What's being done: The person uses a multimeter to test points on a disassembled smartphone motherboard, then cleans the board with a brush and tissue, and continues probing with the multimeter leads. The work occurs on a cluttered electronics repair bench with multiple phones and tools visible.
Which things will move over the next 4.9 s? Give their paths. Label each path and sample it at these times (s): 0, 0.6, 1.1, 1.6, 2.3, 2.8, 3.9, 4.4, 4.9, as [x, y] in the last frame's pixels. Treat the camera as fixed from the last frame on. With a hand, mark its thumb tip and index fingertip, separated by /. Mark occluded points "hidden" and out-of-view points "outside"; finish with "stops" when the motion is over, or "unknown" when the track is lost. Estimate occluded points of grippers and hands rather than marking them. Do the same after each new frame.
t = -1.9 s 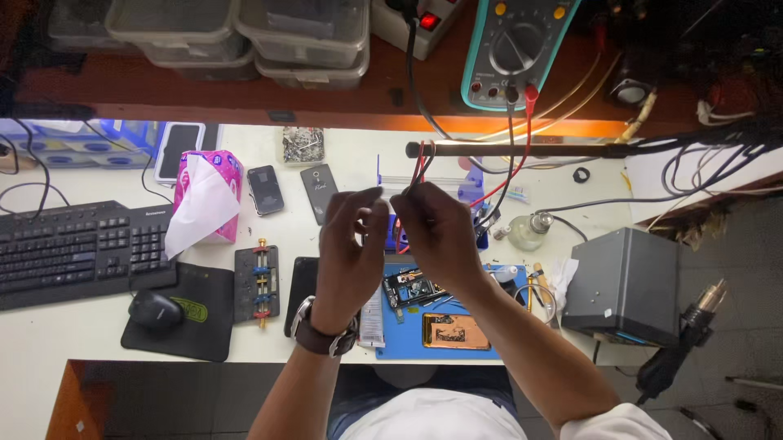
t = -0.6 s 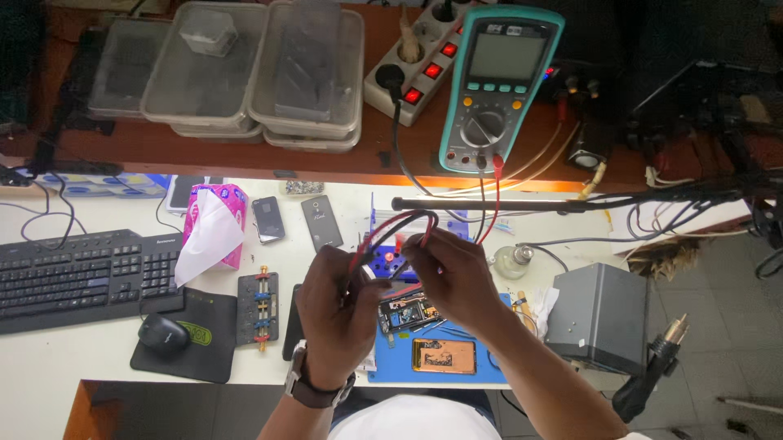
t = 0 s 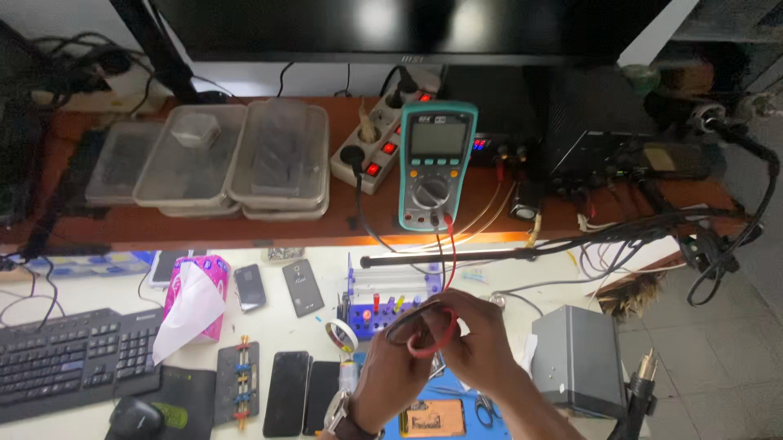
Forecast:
red multimeter probe with lead: [438, 340] [405, 262] [397, 259] [410, 240] [406, 235] [405, 236] [408, 244] [408, 244] [402, 240]
black multimeter probe with lead: [410, 323] [412, 282] [403, 277] [405, 263] [401, 257] [399, 258] stops
left hand: [425, 337]/[433, 330] [422, 262]/[427, 272] [408, 255]/[412, 260] [414, 250]/[414, 254] [410, 244]/[414, 248] [406, 256]/[415, 247] [410, 256]/[408, 270] [413, 255]/[410, 269] [404, 260]/[413, 262]
right hand: [430, 310]/[422, 310] [439, 246]/[420, 218] [413, 207]/[417, 186] [393, 204]/[410, 177] [396, 202]/[409, 175] [397, 200]/[409, 173] [393, 208]/[425, 174] [392, 215]/[418, 188] [391, 219]/[425, 190]

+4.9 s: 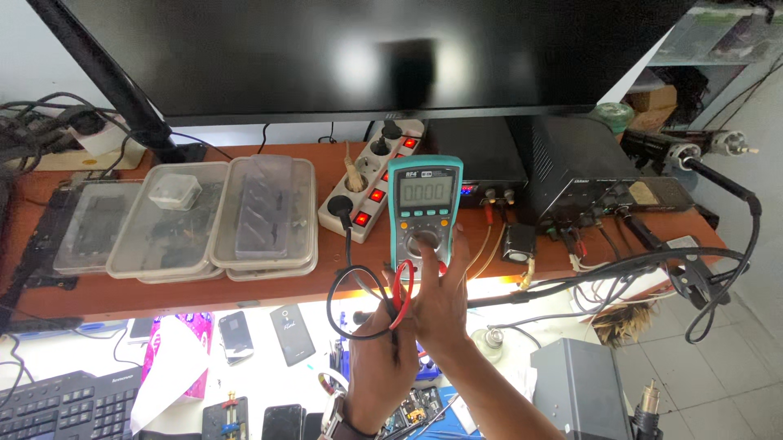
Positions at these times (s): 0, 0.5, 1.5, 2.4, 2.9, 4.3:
red multimeter probe with lead: [396, 297] [396, 298] [399, 304] [411, 314] [409, 317] [412, 291]
black multimeter probe with lead: [393, 323] [392, 322] [395, 327] [407, 341] [405, 345] [401, 326]
left hand: [400, 319]/[409, 319] [399, 316]/[411, 307] [404, 318]/[407, 323] [413, 333]/[418, 340] [412, 334]/[415, 343] [409, 320]/[410, 320]
right hand: [383, 272]/[416, 242] [383, 271]/[421, 238] [420, 248]/[429, 244] [422, 244]/[431, 242] [424, 242]/[431, 246] [419, 249]/[425, 248]

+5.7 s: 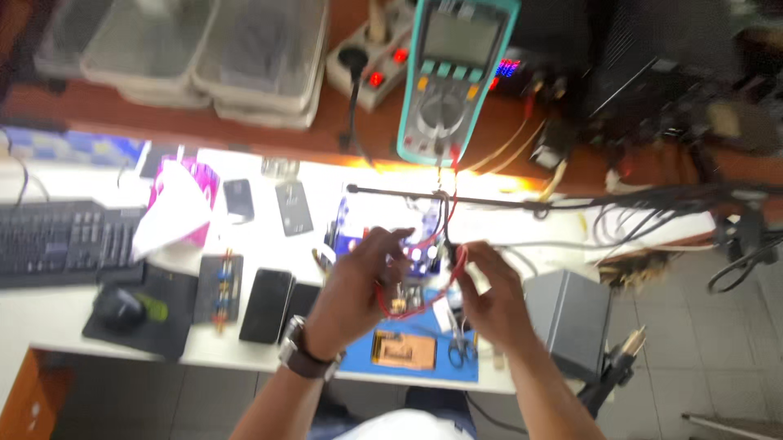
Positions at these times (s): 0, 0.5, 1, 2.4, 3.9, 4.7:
red multimeter probe with lead: [461, 263] [447, 303] [433, 311] [424, 315] [416, 332] [436, 336]
black multimeter probe with lead: [404, 259] [371, 313] [424, 310] [418, 314] [381, 332] [377, 324]
left hand: [403, 262]/[412, 235] [390, 309]/[380, 274] [385, 325]/[391, 312] [365, 303]/[359, 298] [395, 337]/[395, 336] [383, 326]/[385, 327]
right hand: [457, 267]/[449, 253] [444, 315]/[435, 306] [430, 323]/[419, 305] [419, 318]/[416, 311] [405, 341]/[403, 330] [418, 341]/[419, 340]

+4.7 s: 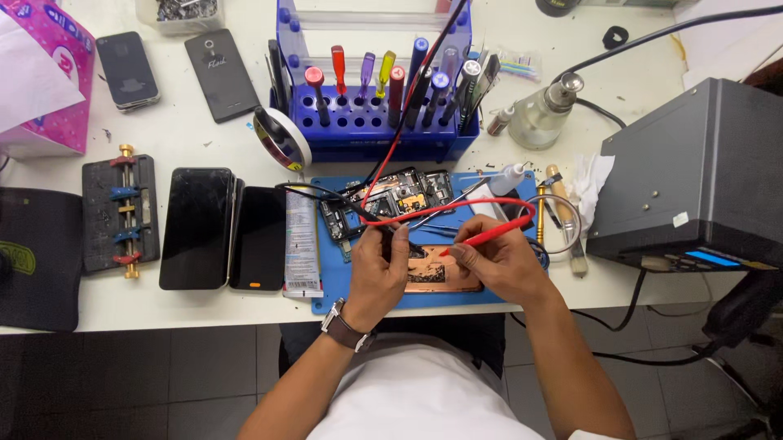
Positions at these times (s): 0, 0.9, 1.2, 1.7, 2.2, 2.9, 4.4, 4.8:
red multimeter probe with lead: [482, 237] [475, 260] stops
right hand: [455, 247]/[456, 247] [439, 249]/[435, 256] stops

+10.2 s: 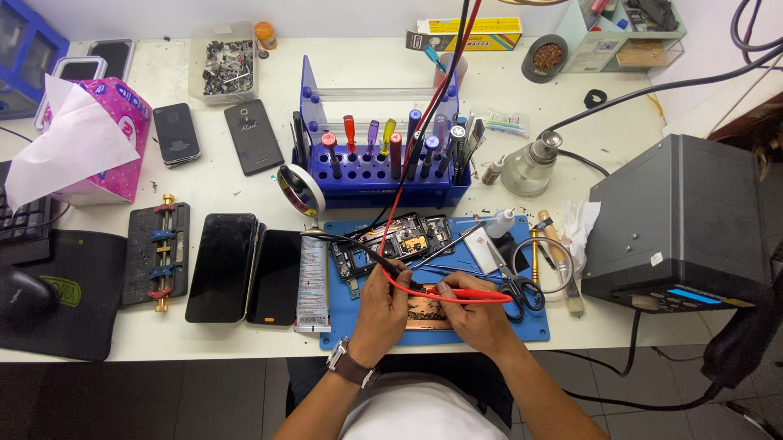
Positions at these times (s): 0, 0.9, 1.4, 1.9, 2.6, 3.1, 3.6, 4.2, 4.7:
red multimeter probe with lead: [472, 293] [444, 277] [437, 235] [408, 226] [424, 241] [439, 250] [462, 249] stops
black multimeter probe with lead: [389, 268] [415, 258] [421, 217] [405, 223] [410, 238] [427, 245] stops
small wooden-handled brush: [560, 263] [560, 263] [560, 263] [560, 263] [560, 263] [560, 263] [560, 263] [563, 262] [581, 278]
left hand: [407, 274]/[407, 273] [433, 266]/[438, 249] [402, 269]/[398, 234] [400, 268]/[397, 271] [437, 300]/[429, 277] [446, 306]/[441, 284] [477, 305]/[466, 287] [529, 311]/[544, 284] [544, 294]/[535, 282]
right hand: [439, 285]/[437, 290] [446, 277]/[426, 243] [425, 236]/[426, 217] [428, 233]/[436, 228] [431, 240]/[437, 230] [445, 249]/[446, 242] [503, 271]/[506, 267] [558, 297]/[573, 278] [591, 314]/[606, 285]

